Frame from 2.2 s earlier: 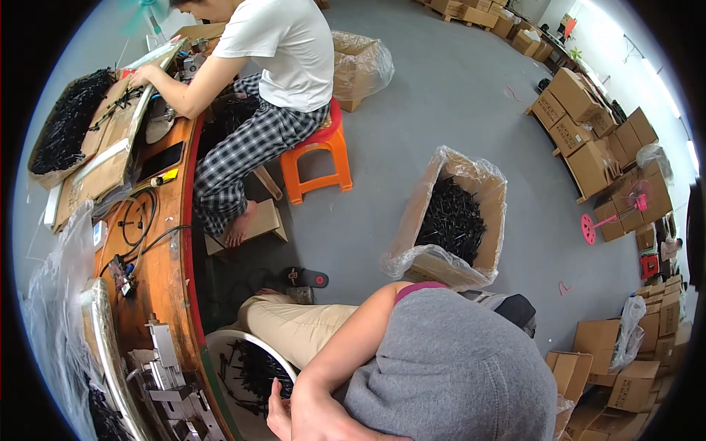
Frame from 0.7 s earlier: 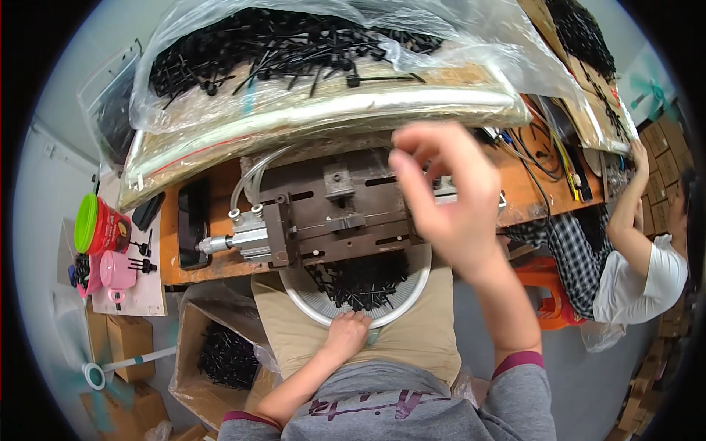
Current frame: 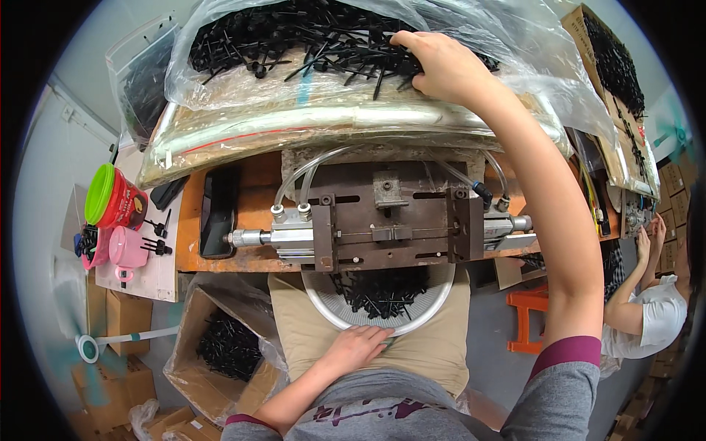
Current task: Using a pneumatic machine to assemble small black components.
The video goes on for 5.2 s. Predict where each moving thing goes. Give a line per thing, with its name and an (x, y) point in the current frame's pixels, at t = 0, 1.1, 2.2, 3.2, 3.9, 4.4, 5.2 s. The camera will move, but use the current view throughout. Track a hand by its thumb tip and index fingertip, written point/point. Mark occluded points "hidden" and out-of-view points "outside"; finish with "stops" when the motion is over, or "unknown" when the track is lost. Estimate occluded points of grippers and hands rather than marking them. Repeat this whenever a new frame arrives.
bunch of black plastic stems: (404, 57) (434, 46) (389, 289) (333, 309) (333, 313) (332, 309) (325, 312)
black plastic stem with cap: hidden hidden hidden (394, 235) (393, 237) (402, 259) hidden
left hand: (383, 348)/(391, 331) (394, 351)/(403, 329) (398, 315)/(400, 300) (330, 294)/(360, 309) (342, 298)/(367, 297) (342, 290)/(370, 296) (332, 291)/(362, 268)
right hand: (421, 70)/(394, 40) (435, 26)/(434, 29) (401, 266)/(391, 253) (403, 280)/(400, 269) (403, 282)/(399, 270) (402, 303)/(402, 285) (405, 281)/(400, 267)

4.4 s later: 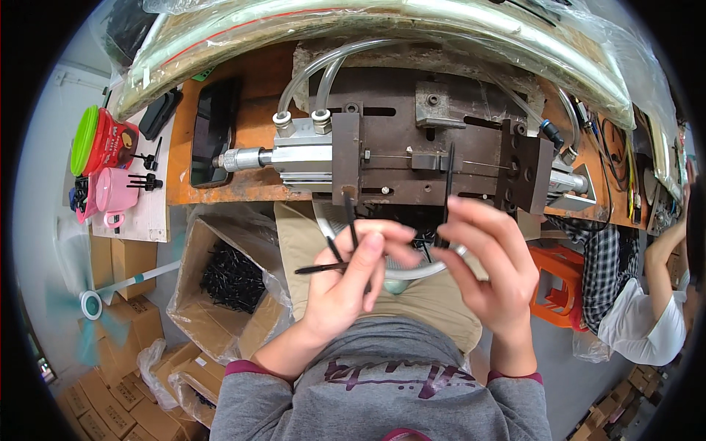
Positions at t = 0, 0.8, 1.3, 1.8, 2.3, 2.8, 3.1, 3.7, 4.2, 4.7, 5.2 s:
bunch of black plastic stems: (351, 256) (342, 263) (354, 271) (336, 257) (322, 246) (392, 282) hidden hidden hidden hidden hidden
black plastic stem with cap: hidden (347, 241) (380, 248) (422, 206) hidden hidden hidden hidden hidden hidden hidden
black plastic stem with cap: hidden hidden hidden hidden hidden hidden (479, 206) (441, 161) (441, 161) (441, 281) hidden
black plastic stem with cap: hidden hidden hidden hidden hidden hidden (317, 267) (390, 225) (412, 187) (440, 158) (438, 167)
left hand: (367, 231)/(401, 241) (356, 236)/(396, 204) (388, 243)/(417, 203) (367, 231)/(397, 225) (353, 222)/(383, 225) (406, 246)/(445, 221) (353, 264)/(375, 249) (374, 293)/(364, 229) (401, 257)/(410, 226) (428, 222)/(435, 204) (427, 238)/(432, 219)
right hand: (439, 254)/(447, 234) (444, 225)/(443, 207) (414, 299)/(406, 275) (437, 236)/(448, 224) (436, 235)/(442, 223) (430, 291)/(429, 267) (455, 252)/(475, 228) (433, 220)/(441, 207) (438, 224)/(445, 208) (438, 288)/(448, 271) (401, 232)/(404, 228)

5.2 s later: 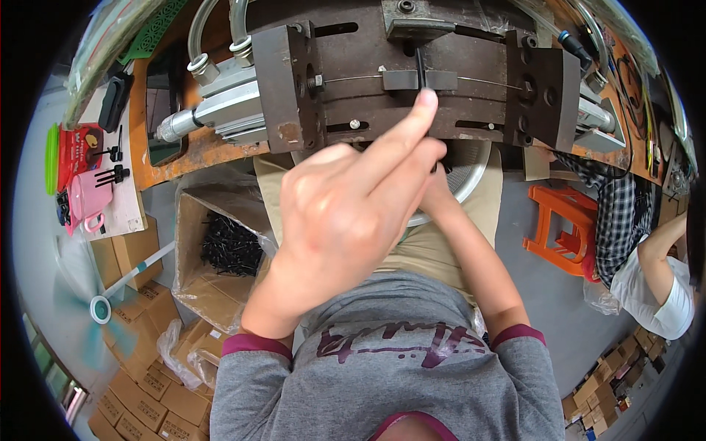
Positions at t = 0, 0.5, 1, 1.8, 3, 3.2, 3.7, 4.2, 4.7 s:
black plastic stem with cap: (424, 90) (351, 204) (347, 213) (339, 227) (361, 241) (355, 244) hidden hidden hidden
black plastic stem with cap: hidden (408, 192) (406, 235) hidden hidden hidden hidden hidden hidden
black plastic stem with cap: hidden hidden hidden hidden hidden hidden hidden (432, 197) (395, 219)
bunch of black plastic stems: hidden hidden hidden hidden hidden hidden (296, 219) (320, 216) (359, 227)
left hand: (418, 181)/(421, 156) (362, 230)/(358, 209) (394, 273)/(399, 258) (355, 235)/(354, 228) (394, 252)/(394, 216) (387, 248)/(390, 215) (307, 201)/(326, 210) (340, 210)/(348, 194) (382, 228)/(379, 202)
right hand: (396, 174)/(399, 169) (407, 202)/(408, 201) (422, 224)/(407, 220) (423, 157)/(426, 150) (423, 169)/(407, 172) (422, 173)/(407, 173) (425, 180)/(428, 170) (427, 197)/(430, 191) (427, 219)/(430, 213)

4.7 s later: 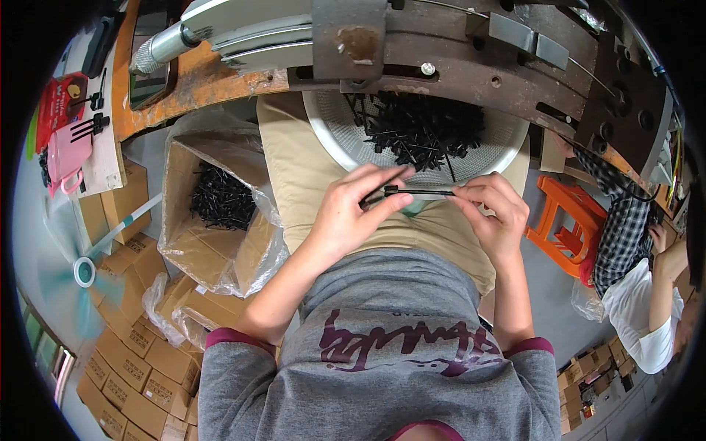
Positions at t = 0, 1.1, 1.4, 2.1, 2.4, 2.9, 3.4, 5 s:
black plastic stem with cap: (419, 192) (327, 160) hidden hidden hidden hidden hidden hidden
black plastic stem with cap: hidden hidden hidden (384, 163) (386, 200) hidden hidden hidden
black plastic stem with cap: hidden hidden hidden hidden hidden hidden (459, 165) (418, 193)
bunch of black plastic stems: (377, 196) (317, 188) (312, 187) (305, 186) (348, 200) (309, 179) (302, 184) (377, 201)
left hand: (404, 200)/(404, 170) (337, 172)/(344, 161) (330, 172)/(337, 177) (346, 175)/(349, 169) (383, 201)/(381, 195) (311, 159)/(327, 166) (299, 154)/(316, 186) (403, 203)/(403, 174)
right hand: (454, 197)/(459, 192) (415, 150)/(413, 142) (390, 145)/(391, 143) (393, 172)/(395, 166) (384, 210)/(390, 209) (427, 152)/(430, 142) (451, 171)/(461, 157) (445, 199)/(453, 187)

